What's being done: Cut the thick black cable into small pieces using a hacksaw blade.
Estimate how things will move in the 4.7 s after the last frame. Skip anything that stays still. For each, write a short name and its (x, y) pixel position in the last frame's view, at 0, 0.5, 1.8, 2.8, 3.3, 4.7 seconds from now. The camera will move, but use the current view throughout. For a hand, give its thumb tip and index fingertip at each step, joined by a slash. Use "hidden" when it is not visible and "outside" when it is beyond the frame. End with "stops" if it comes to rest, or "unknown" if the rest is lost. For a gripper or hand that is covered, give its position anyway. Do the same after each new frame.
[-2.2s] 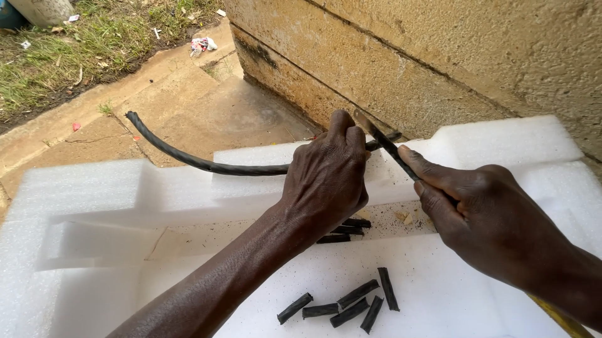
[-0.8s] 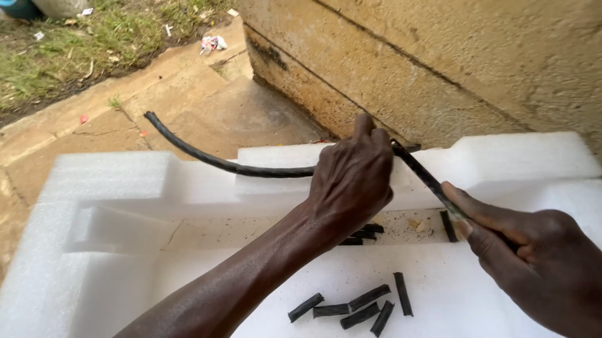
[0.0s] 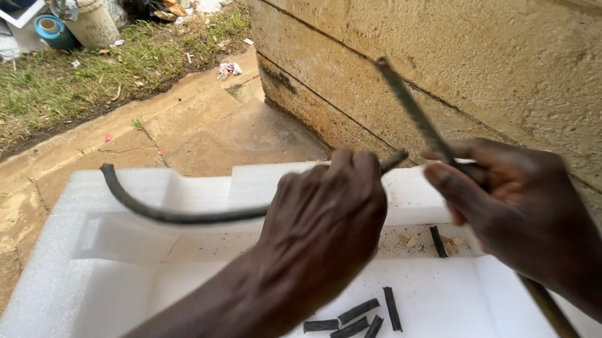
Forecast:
thick black cable: (240, 215) (234, 272) (266, 188) (269, 189) (267, 190) (272, 181)
hacksaw blade: (475, 192) (379, 237) (437, 236) (420, 229) (428, 239) (440, 234)
left hand: (360, 181)/(363, 194) (365, 217)/(366, 201) (366, 179)/(364, 178) (344, 188)/(349, 178) (341, 192)/(348, 183) (348, 188)/(354, 181)
right hand: (430, 175)/(422, 167) (354, 215)/(383, 248) (414, 225)/(388, 179) (389, 200)/(369, 161) (393, 209)/(370, 167) (392, 190)/(360, 170)

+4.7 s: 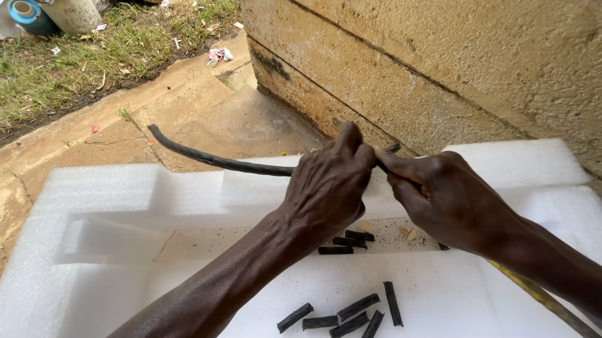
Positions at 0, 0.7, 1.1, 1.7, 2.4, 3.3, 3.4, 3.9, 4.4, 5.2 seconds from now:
thick black cable: (271, 170) (278, 176) (276, 175) (239, 185) (274, 229) (313, 238) (312, 238) (304, 236) (303, 238) (304, 247)
hacksaw blade: (447, 222) (446, 237) (529, 252) (482, 214) (447, 203) (430, 227) (424, 229) (425, 220) (421, 224) (465, 209)
left hand: (350, 176)/(356, 169) (346, 175)/(353, 169) (360, 164)/(356, 167) (362, 171)/(387, 170) (350, 156)/(340, 184) (353, 153)/(349, 177) (343, 162)/(346, 179) (344, 156)/(350, 178) (345, 153)/(349, 174) (366, 162)/(351, 193)
right hand: (397, 178)/(363, 157) (406, 203)/(380, 160) (497, 242)/(474, 187) (429, 191)/(414, 192) (380, 156)/(413, 182) (408, 214)/(383, 172) (397, 214)/(384, 170) (400, 204)/(375, 158) (397, 218)/(377, 164) (411, 151)/(397, 156)

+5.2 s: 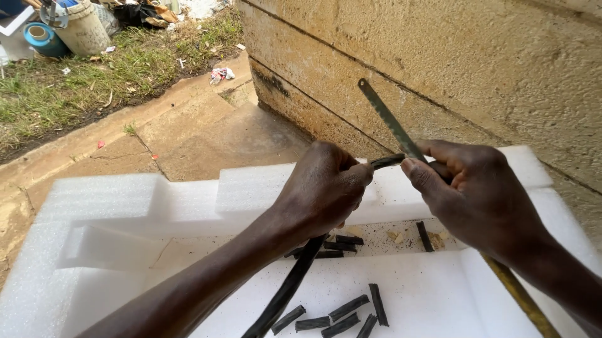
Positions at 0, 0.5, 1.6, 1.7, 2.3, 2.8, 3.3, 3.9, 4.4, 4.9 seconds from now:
thick black cable: (307, 257) (199, 270) (376, 179) (379, 179) (266, 300) (268, 305) (275, 287) (211, 291) (233, 293) (267, 225)
hacksaw blade: (459, 218) (454, 238) (426, 263) (437, 269) (425, 244) (414, 237) (451, 207) (445, 236) (451, 221) (439, 234)
left hand: (365, 175)/(350, 204) (350, 185)/(356, 199) (351, 178)/(355, 192) (346, 187)/(349, 196) (353, 174)/(352, 191) (352, 185)/(350, 188) (379, 185)/(371, 198) (374, 253)/(382, 237) (400, 239)/(392, 236) (374, 246)/(386, 224)
right hand: (406, 164)/(393, 168) (408, 196)/(389, 159) (408, 256)/(394, 206) (422, 263)/(408, 216) (397, 226)/(379, 181) (385, 214)/(373, 174) (394, 176)/(388, 173) (414, 209)/(413, 254) (420, 223)/(397, 224) (397, 241)/(401, 251)

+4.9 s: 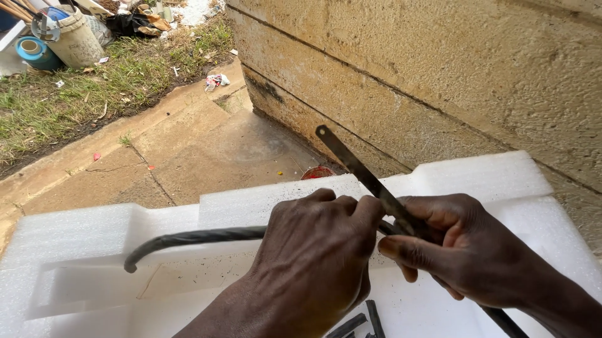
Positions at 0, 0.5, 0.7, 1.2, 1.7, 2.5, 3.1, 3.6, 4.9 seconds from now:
thick black cable: (249, 233) (188, 291) (227, 251) (241, 250) (249, 259) (272, 238) (229, 264) (260, 244) (186, 282)
hacksaw blade: (423, 235) (435, 222) (429, 234) (430, 225) (423, 225) (437, 206) (440, 223) (453, 205) (439, 197)
short black cable piece: hidden hidden hidden hidden hidden hidden (409, 217) hidden (348, 261)
left hand: (356, 250)/(368, 227) (382, 223)/(350, 259) (369, 245)/(377, 267) (362, 218)/(361, 237) (367, 246)/(361, 240) (378, 220)/(371, 209) (380, 210)/(353, 232) (404, 209)/(371, 229) (394, 180)/(385, 212)
right hand: (382, 244)/(386, 254) (392, 233)/(379, 222) (401, 240)/(403, 272) (395, 227)/(382, 242) (392, 218)/(399, 253) (388, 184)/(412, 224) (396, 226)/(382, 211) (417, 214)/(449, 227) (389, 195)/(375, 193)

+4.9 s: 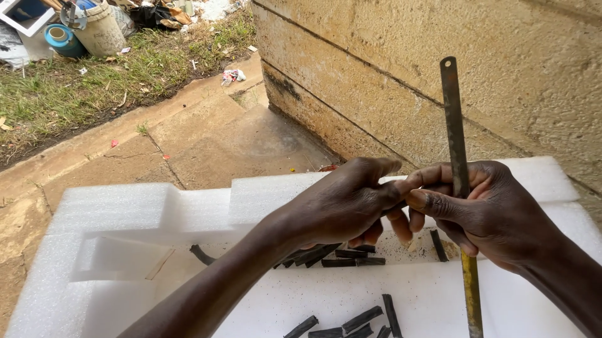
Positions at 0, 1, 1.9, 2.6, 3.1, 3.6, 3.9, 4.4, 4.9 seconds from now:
thick black cable: (212, 262) (268, 185) (274, 189) (290, 187) (289, 186) (289, 189) (290, 188) (290, 187) (283, 187)
hacksaw blade: (463, 199) (457, 222) (447, 216) (442, 209) (447, 217) (452, 226) (471, 241) (480, 244) (475, 252)
left hand: (422, 178)/(409, 209) (358, 182)/(347, 186) (359, 174)/(357, 180) (371, 188)/(369, 168) (369, 186)/(370, 167) (364, 189)/(369, 176) (366, 190)/(373, 172) (362, 196)/(365, 178) (354, 180)/(361, 173)
right hand: (412, 194)/(397, 192) (419, 179)/(401, 164) (414, 185)/(394, 160) (409, 188)/(391, 153) (416, 198)/(394, 162) (421, 205)/(394, 168) (443, 220)/(411, 180) (442, 218)/(408, 185) (422, 209)/(395, 177)

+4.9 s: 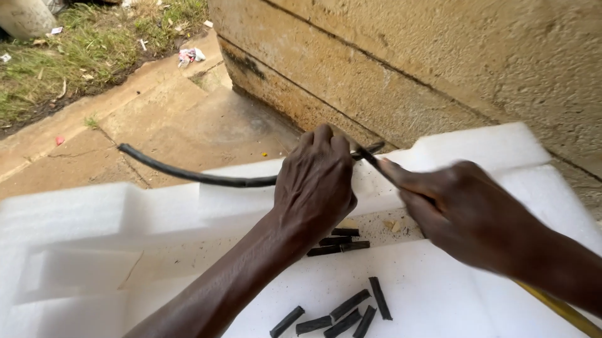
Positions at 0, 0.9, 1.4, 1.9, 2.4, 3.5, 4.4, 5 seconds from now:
hacksaw blade: (461, 235) (443, 211) (451, 228) (450, 235) (451, 238) (432, 231) (422, 220) (419, 231)
left hand: (331, 168)/(338, 159) (331, 183)/(336, 169) (344, 174)/(350, 171) (338, 181)/(344, 152) (334, 174)/(340, 149) (336, 166)/(336, 170) (329, 182)/(339, 176) (323, 168)/(331, 154)
right hand: (405, 194)/(375, 162) (370, 161)/(392, 182) (400, 193)/(369, 164) (413, 218)/(389, 174) (412, 223)/(388, 179) (393, 202)/(370, 165) (376, 187)/(353, 160) (384, 202)/(358, 163)

